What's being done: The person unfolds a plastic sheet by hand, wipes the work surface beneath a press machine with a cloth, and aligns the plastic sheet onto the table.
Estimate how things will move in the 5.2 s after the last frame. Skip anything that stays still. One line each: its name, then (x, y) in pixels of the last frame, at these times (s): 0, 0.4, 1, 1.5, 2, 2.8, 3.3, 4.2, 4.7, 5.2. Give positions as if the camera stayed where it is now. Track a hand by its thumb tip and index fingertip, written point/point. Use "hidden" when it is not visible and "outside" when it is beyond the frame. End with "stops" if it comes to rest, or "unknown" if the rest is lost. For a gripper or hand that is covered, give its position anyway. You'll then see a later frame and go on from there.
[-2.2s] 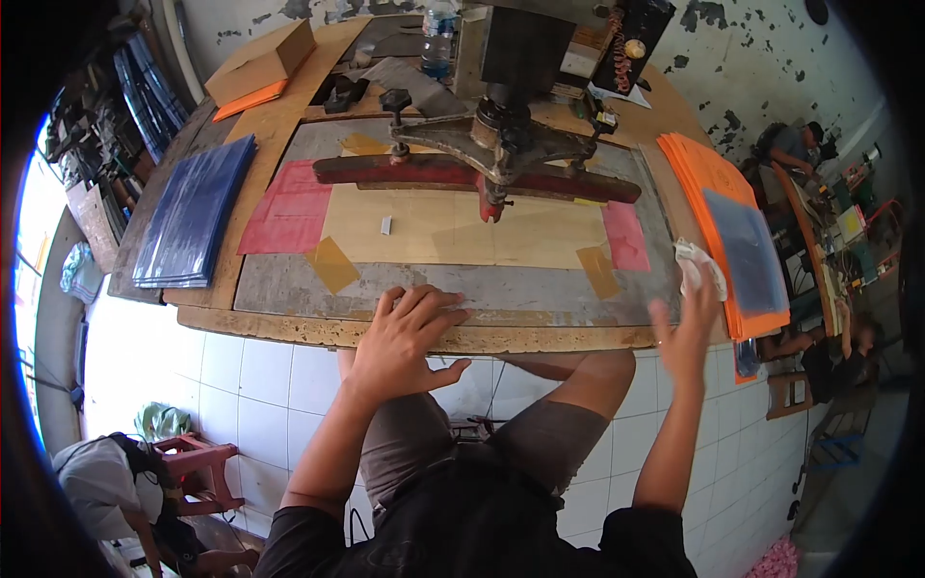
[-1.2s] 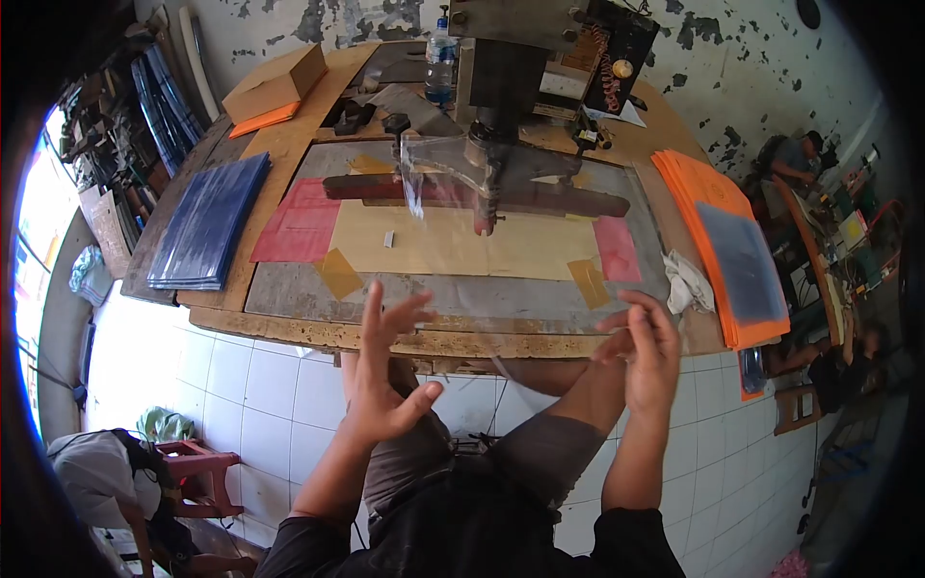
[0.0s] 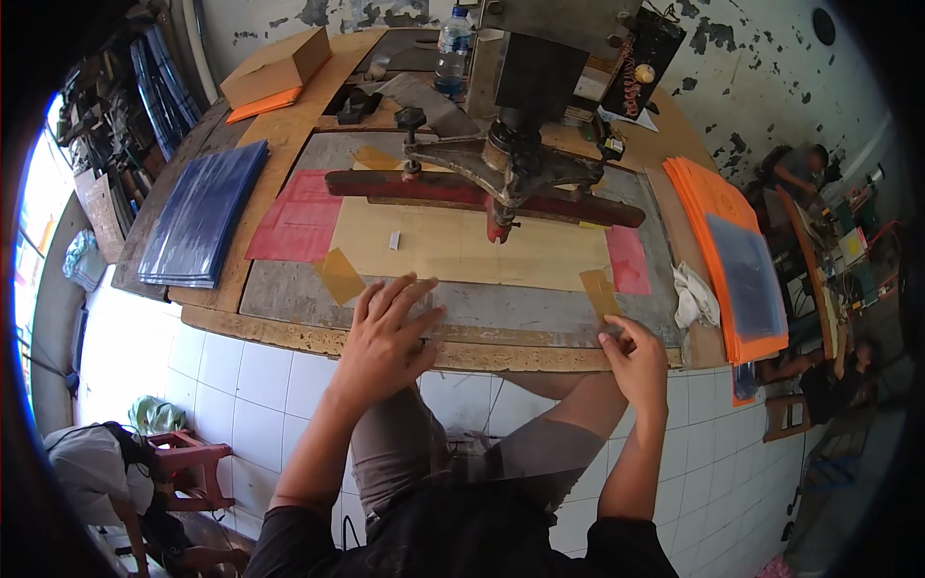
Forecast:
clear plastic sheet: (517, 361) (516, 334) (507, 330) (510, 330) (516, 328) (515, 322) (515, 320) (513, 323) (510, 320) (497, 319)
white cloth: (695, 296) (688, 285) (569, 276) (567, 248) (592, 302) (495, 350) (572, 358) (572, 359) (689, 307) (685, 311)
left hand: (437, 344)/(437, 311) (441, 338)/(439, 298) (439, 343)/(436, 291) (442, 345)/(434, 293) (441, 344)/(436, 293) (427, 335)/(436, 288) (435, 336)/(436, 284) (438, 339)/(448, 306) (430, 326)/(426, 293) (411, 306)/(410, 277)
right hand: (602, 338)/(608, 323) (685, 294)/(699, 277) (569, 303)/(570, 267) (553, 273)/(556, 238) (583, 332)/(590, 294) (488, 390)/(480, 358) (554, 384)/(561, 355) (567, 385)/(563, 361) (644, 315)/(662, 286) (569, 295)/(570, 273)

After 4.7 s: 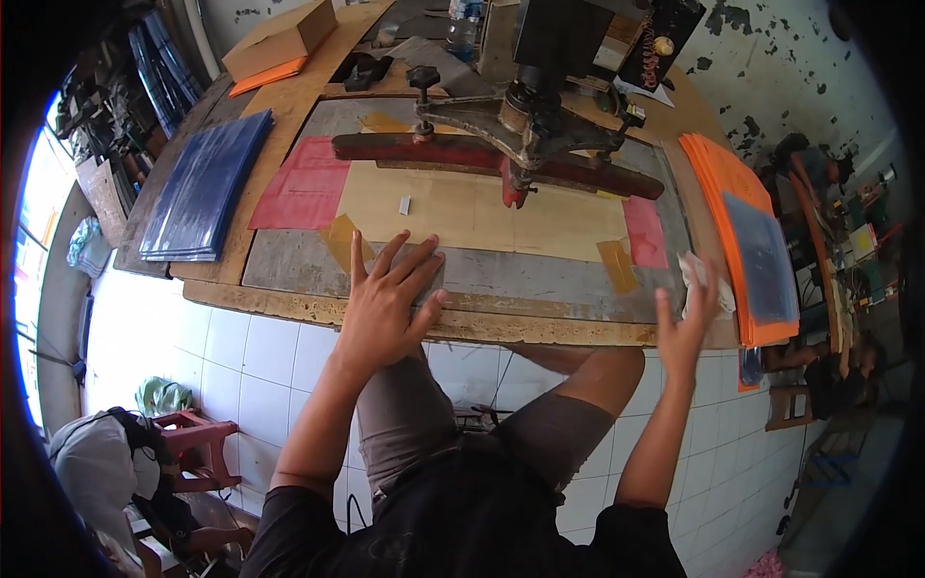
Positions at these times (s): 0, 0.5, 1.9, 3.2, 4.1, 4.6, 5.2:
clear plastic sheet: (526, 289) (511, 289) (508, 286) (505, 283) (506, 283) (508, 277) (503, 269)
left hand: (442, 295)/(437, 260) (422, 273)/(421, 243) (421, 269)/(416, 231) (402, 249)/(409, 232) (405, 243)/(409, 234) (406, 248)/(409, 233) (372, 304)/(364, 267)
right hand: (662, 290)/(681, 261) (586, 265)/(587, 243) (587, 263)/(590, 237) unknown

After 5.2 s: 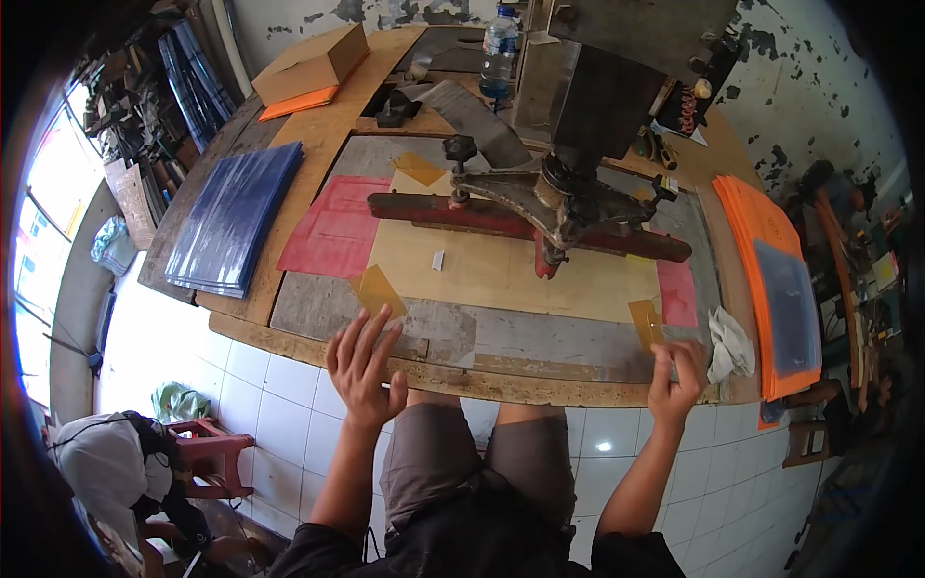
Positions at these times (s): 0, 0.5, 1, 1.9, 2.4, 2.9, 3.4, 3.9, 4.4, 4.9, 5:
clear plastic sheet: (535, 335) (535, 337) (538, 336) (538, 338) (540, 339) (537, 343) (540, 349) (538, 348) (547, 311) (544, 296) (547, 298)
left hand: (402, 363)/(395, 325) (395, 385)/(386, 343) (395, 383)/(387, 343) (395, 381)/(388, 342) (395, 379)/(391, 341) (395, 378)/(392, 341) (396, 381)/(393, 343) (380, 372)/(381, 343) (427, 251)/(433, 216) (440, 233)/(444, 211) (440, 232)/(442, 210)
right hand: (658, 350)/(658, 349) (674, 359)/(670, 377) (673, 356)/(671, 376) (671, 351)/(671, 372) (665, 346)/(671, 371) (661, 345)/(668, 371) (655, 342)/(662, 360) (651, 344)/(659, 357) (630, 323)/(642, 306) (620, 265)/(624, 238) (620, 267)/(623, 240)

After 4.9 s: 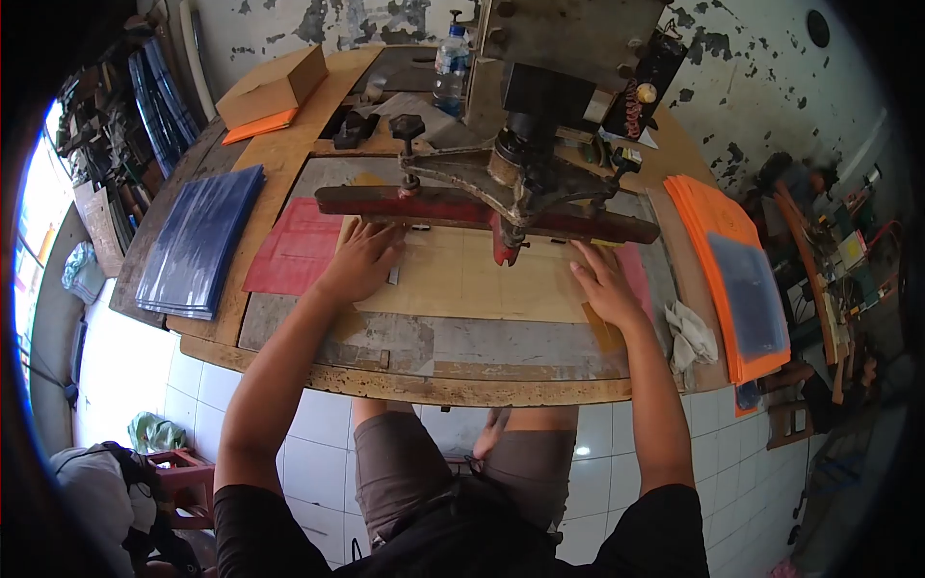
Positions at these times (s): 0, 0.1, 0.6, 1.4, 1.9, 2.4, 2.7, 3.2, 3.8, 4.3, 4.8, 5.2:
left hand: (396, 247)/(399, 226) (395, 247)/(397, 226) (399, 250)/(403, 230) (403, 254)/(412, 240) (396, 257)/(406, 247) (415, 274)/(428, 240) (429, 282)/(438, 251) (475, 299)/(479, 262) (493, 300)/(494, 260) (486, 296)/(474, 252) (465, 282)/(440, 256) (452, 274)/(424, 262)
right hand: (573, 266)/(575, 241) (573, 268)/(574, 243) (574, 269)/(576, 243) (570, 272)/(580, 240) (573, 272)/(579, 249) (565, 278)/(566, 256) (556, 289)/(551, 261) (531, 296)/(524, 262) (522, 301)/(515, 260) (526, 300)/(519, 265) (545, 285)/(543, 266) (564, 276)/(566, 267)

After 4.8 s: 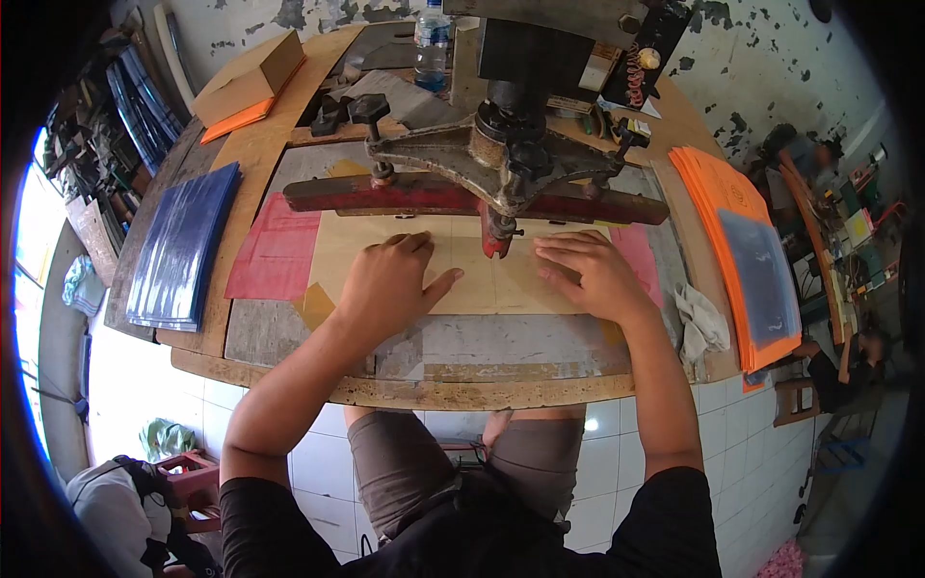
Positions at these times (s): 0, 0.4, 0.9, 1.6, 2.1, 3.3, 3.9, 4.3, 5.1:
left hand: (453, 275)/(426, 247) (438, 267)/(408, 254) (431, 256)/(393, 258) (435, 271)/(420, 244) (420, 254)/(390, 261) (443, 287)/(440, 254) stops
right hand: (544, 274)/(541, 252) (564, 263)/(566, 253) (579, 258)/(584, 250) (560, 270)/(552, 250) (584, 254)/(584, 247) (549, 260)/(549, 242) (573, 252)/(560, 238) (572, 253)/(565, 243) (589, 256)/(589, 251)

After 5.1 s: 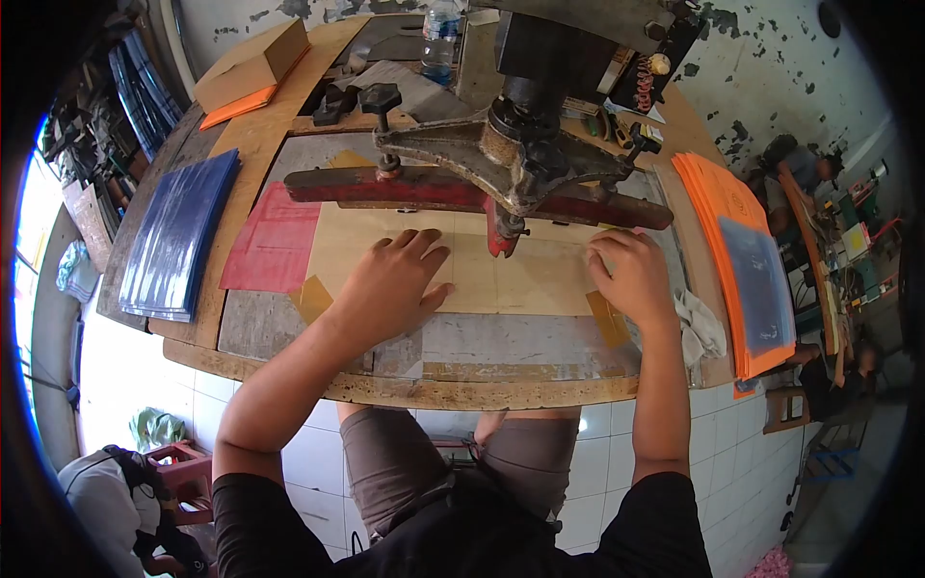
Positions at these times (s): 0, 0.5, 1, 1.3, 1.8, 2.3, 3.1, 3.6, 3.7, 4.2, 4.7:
left hand: (446, 288)/(442, 252) (456, 305)/(451, 262) (454, 299)/(447, 253) (454, 298)/(446, 252) (454, 297)/(448, 252) (455, 301)/(452, 262) (368, 198)/(372, 201) (356, 195)/(365, 197) (355, 195)/(365, 198) (410, 251)/(411, 250) (424, 285)/(423, 280)
right hand: (592, 259)/(592, 253) (569, 276)/(566, 267) (566, 272)/(562, 257) (566, 271)/(564, 256) (569, 271)/(565, 254) (609, 243)/(624, 257) (654, 233)/(653, 252) (655, 233)/(653, 249) (654, 233)/(651, 250) (611, 249)/(622, 261) (575, 283)/(574, 282)

